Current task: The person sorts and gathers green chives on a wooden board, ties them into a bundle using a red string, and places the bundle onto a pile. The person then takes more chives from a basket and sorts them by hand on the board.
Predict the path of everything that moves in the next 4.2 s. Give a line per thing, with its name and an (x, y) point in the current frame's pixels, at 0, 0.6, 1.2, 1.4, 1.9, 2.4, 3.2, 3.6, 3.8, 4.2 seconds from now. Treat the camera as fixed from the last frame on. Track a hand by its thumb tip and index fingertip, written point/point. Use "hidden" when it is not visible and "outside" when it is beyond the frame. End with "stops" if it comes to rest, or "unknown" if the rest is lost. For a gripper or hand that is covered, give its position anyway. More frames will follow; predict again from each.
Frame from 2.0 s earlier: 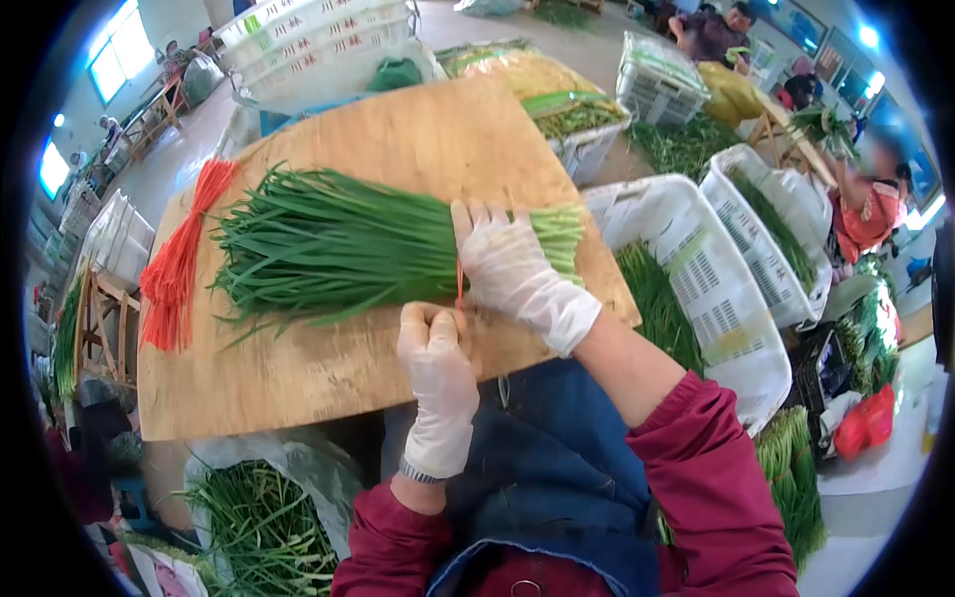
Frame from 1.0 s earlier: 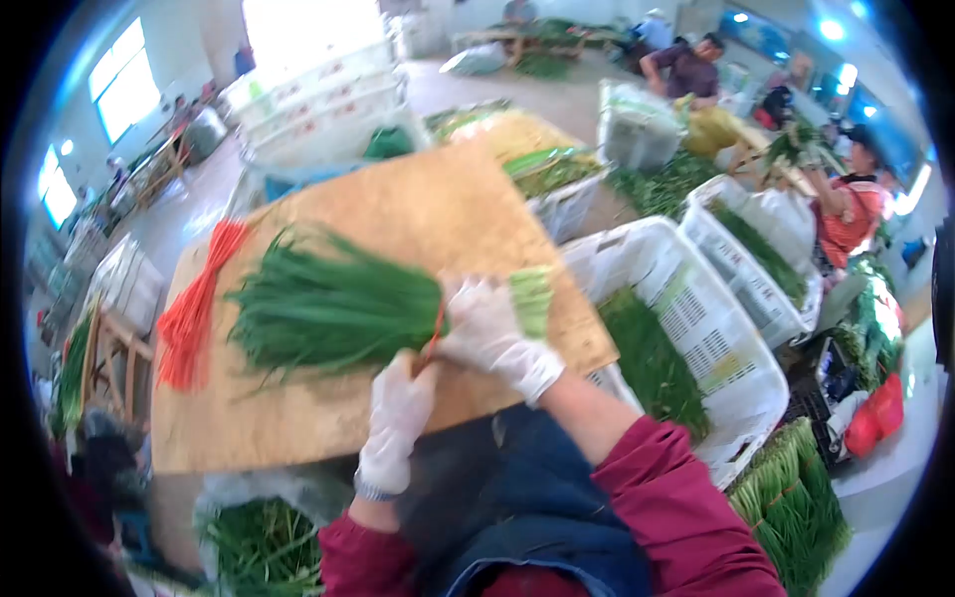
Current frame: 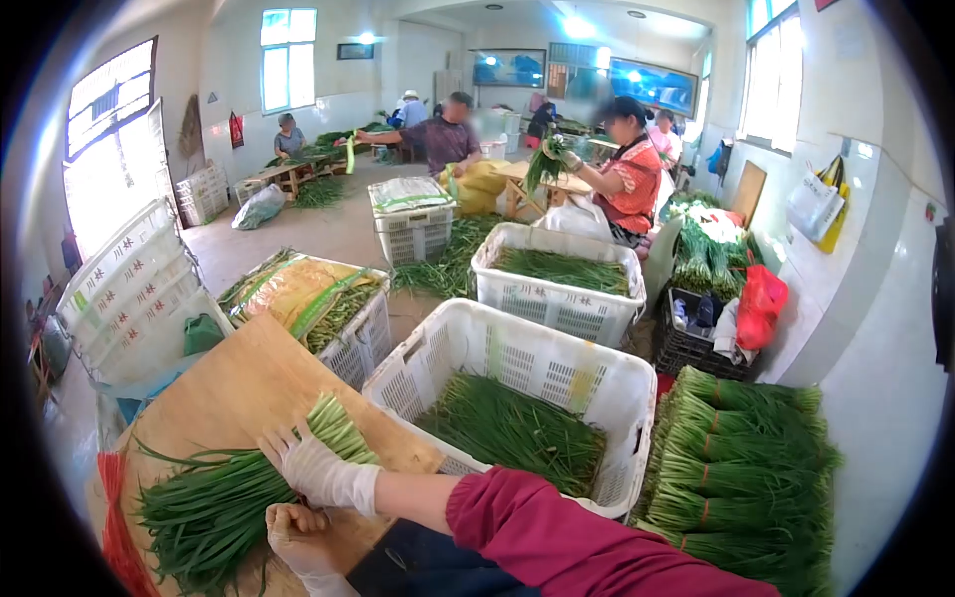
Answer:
tied bundle of green chives: (246, 490) (267, 498) (247, 499) (256, 497) (267, 486) (262, 486) (259, 492) stops
left hand: (276, 506)/(288, 516) (262, 497)/(265, 518) (210, 477)/(195, 467) (311, 506)/(273, 462) (324, 516)/(278, 456) (320, 517)/(278, 459) (323, 517)/(277, 460) (319, 518)/(275, 462) (320, 517)/(276, 461) (311, 515)/(275, 457)
right hand: (293, 480)/(265, 441) (298, 489)/(291, 461) (324, 491)/(302, 435) (418, 483)/(406, 449) (339, 455)/(344, 443) (375, 400)/(388, 414) (335, 451)/(339, 447) (368, 428)/(377, 430) (345, 368)/(354, 379) (365, 435)/(365, 427)

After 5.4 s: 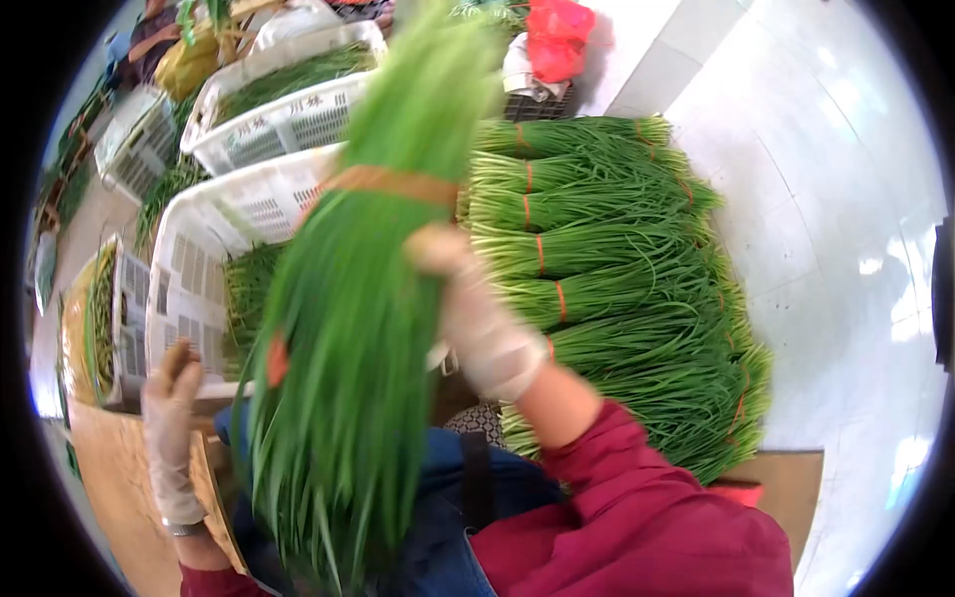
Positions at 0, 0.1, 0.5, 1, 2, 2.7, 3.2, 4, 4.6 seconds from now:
tied bundle of green chives: (366, 284) (463, 251) (633, 235) (528, 275) (659, 213) hidden hidden hidden hidden
red tie string: (388, 184) (536, 101) (731, 165) (607, 217) (698, 184) hidden hidden hidden hidden
left hand: (191, 366)/(186, 343) (252, 398)/(243, 374) (298, 414)/(287, 399) (429, 421)/(397, 365) (362, 405)/(357, 380) outside unknown
right hand: (419, 241)/(369, 224) (562, 161)/(514, 135) (732, 195)/(713, 175) (619, 242)/(592, 230) (637, 247)/(662, 240) (229, 482)/(226, 480) outside outside unknown

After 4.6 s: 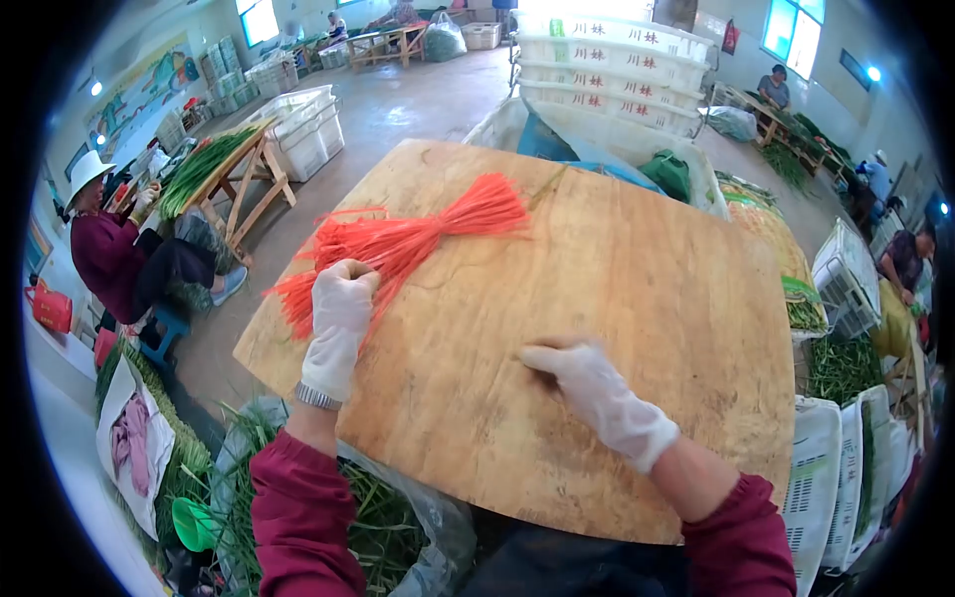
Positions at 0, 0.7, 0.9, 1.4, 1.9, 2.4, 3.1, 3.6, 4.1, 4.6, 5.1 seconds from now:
single red string: hidden (421, 300) (447, 302) (548, 304) (755, 420) (738, 401) (747, 402) stops
left hand: (379, 276)/(372, 282) (422, 319)/(415, 306) (391, 290)/(384, 266) (415, 247)/(404, 221) (528, 379)/(531, 343) (562, 521)/(568, 496) (735, 589)/(739, 586) (739, 564)/(745, 561) stops
right hand: (524, 352)/(518, 356) (416, 280)/(418, 294) (433, 286)/(435, 299) (591, 357)/(585, 367) (750, 420)/(748, 428) (697, 383)/(690, 385) (791, 564)/(785, 563) (688, 595)/(702, 594) (676, 596)/(699, 592) (699, 596)/(701, 596) (678, 592)/(693, 593)

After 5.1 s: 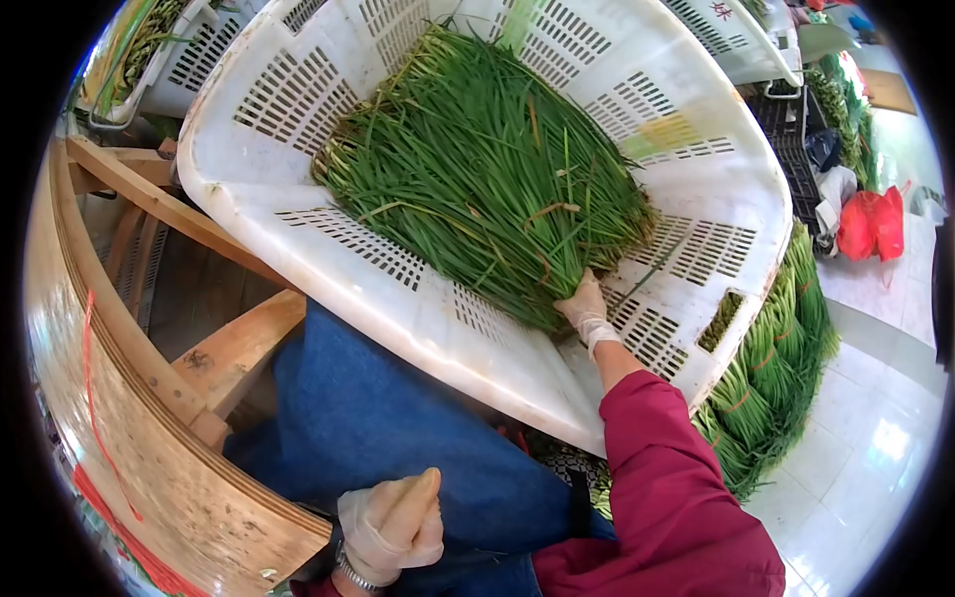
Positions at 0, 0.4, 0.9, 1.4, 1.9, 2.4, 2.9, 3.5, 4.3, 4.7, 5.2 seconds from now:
loose bunch of green chives: (537, 224) (532, 213) (545, 196) (515, 195) (536, 192) (654, 174) hidden hidden outside outside outside
left hand: (425, 496)/(432, 474) (425, 495)/(434, 471) (451, 470)/(467, 440) (574, 313)/(574, 309) (557, 314)/(547, 311) (552, 334)/(548, 320) outside/(573, 562) unknown
right hand: (556, 304)/(584, 275) (586, 288)/(598, 272) (612, 268)/(614, 262) (564, 282)/(563, 293) (588, 262)/(586, 266) (720, 315)/(688, 322) unknown

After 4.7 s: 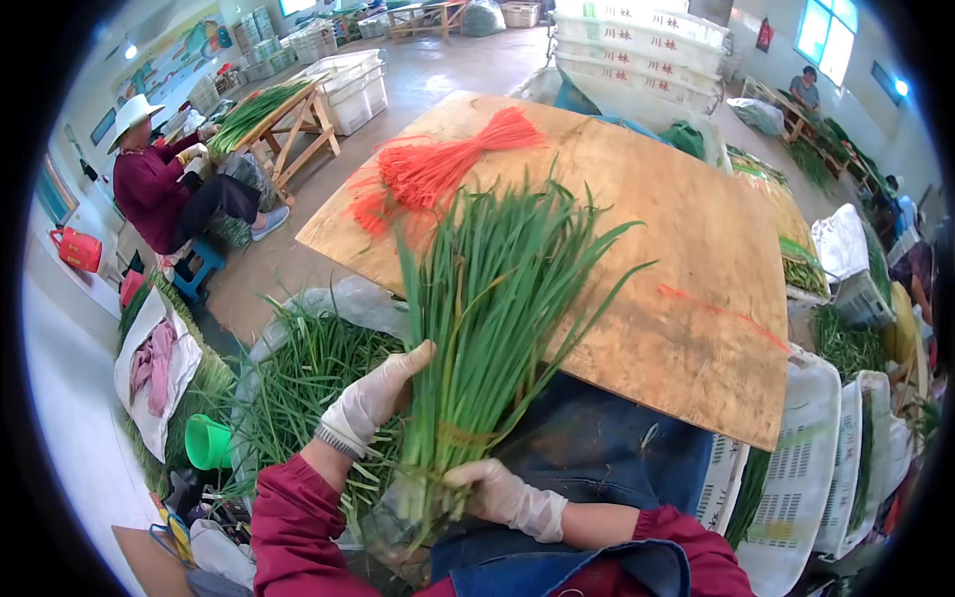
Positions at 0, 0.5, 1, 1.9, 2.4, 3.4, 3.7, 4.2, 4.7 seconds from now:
loose bunch of green chives: (477, 343) (510, 338) (448, 158) (548, 15) (568, 94) (569, 117) (581, 104) (583, 140) (674, 152)
left hand: (433, 355)/(453, 369) (482, 404)/(482, 366) (434, 258)/(426, 181) (571, 40)/(550, 3) (293, 205)/(302, 176) (444, 433)/(427, 402) (348, 395)/(337, 374) (351, 224)/(350, 197) (613, 173)/(623, 156)
right hand: (449, 473)/(419, 455) (507, 382)/(495, 369) (444, 174)/(428, 150) outside outside outside outside/(581, 1) (575, 3)/(579, 17) (694, 36)/(697, 34)

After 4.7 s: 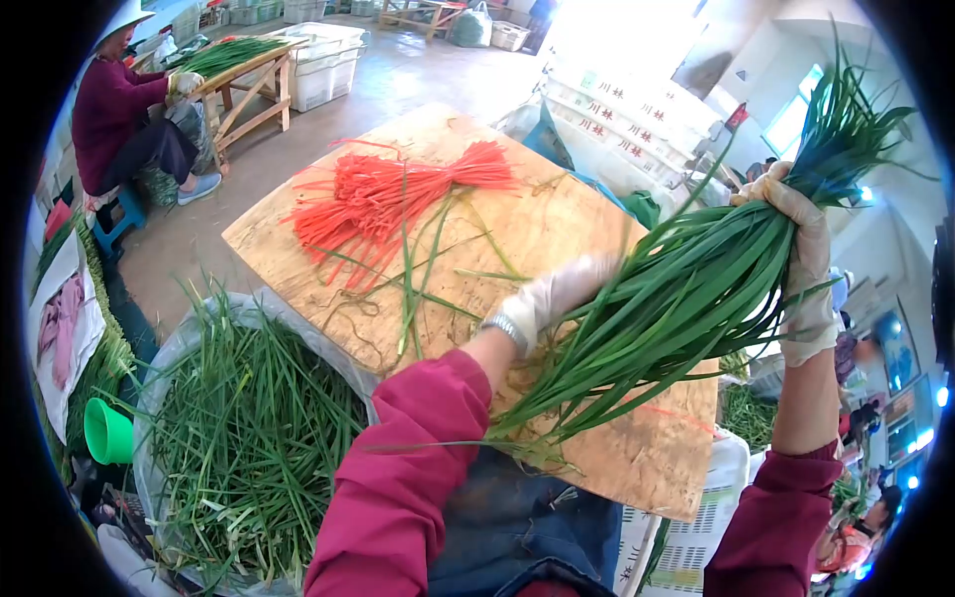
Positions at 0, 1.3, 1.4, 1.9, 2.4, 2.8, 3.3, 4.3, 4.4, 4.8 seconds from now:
loose bunch of green chives: (701, 284) (407, 381) (470, 345) (495, 379) (508, 376) (508, 381) (510, 385) (504, 381) stops
left hand: (619, 274)/(626, 251) (206, 478)/(207, 467) (190, 485)/(194, 478) (353, 466)/(330, 426) (274, 492)/(262, 476) (334, 450)/(338, 445) (299, 478)/(288, 463) (184, 534)/(189, 526) (182, 538)/(187, 531) (194, 511)/(191, 508)
right hand: (772, 183)/(772, 179) (588, 224)/(564, 226) (600, 257)/(585, 257) (618, 286)/(605, 286) (635, 296)/(614, 294) (629, 301)/(613, 304) (637, 312)/(613, 313) stops

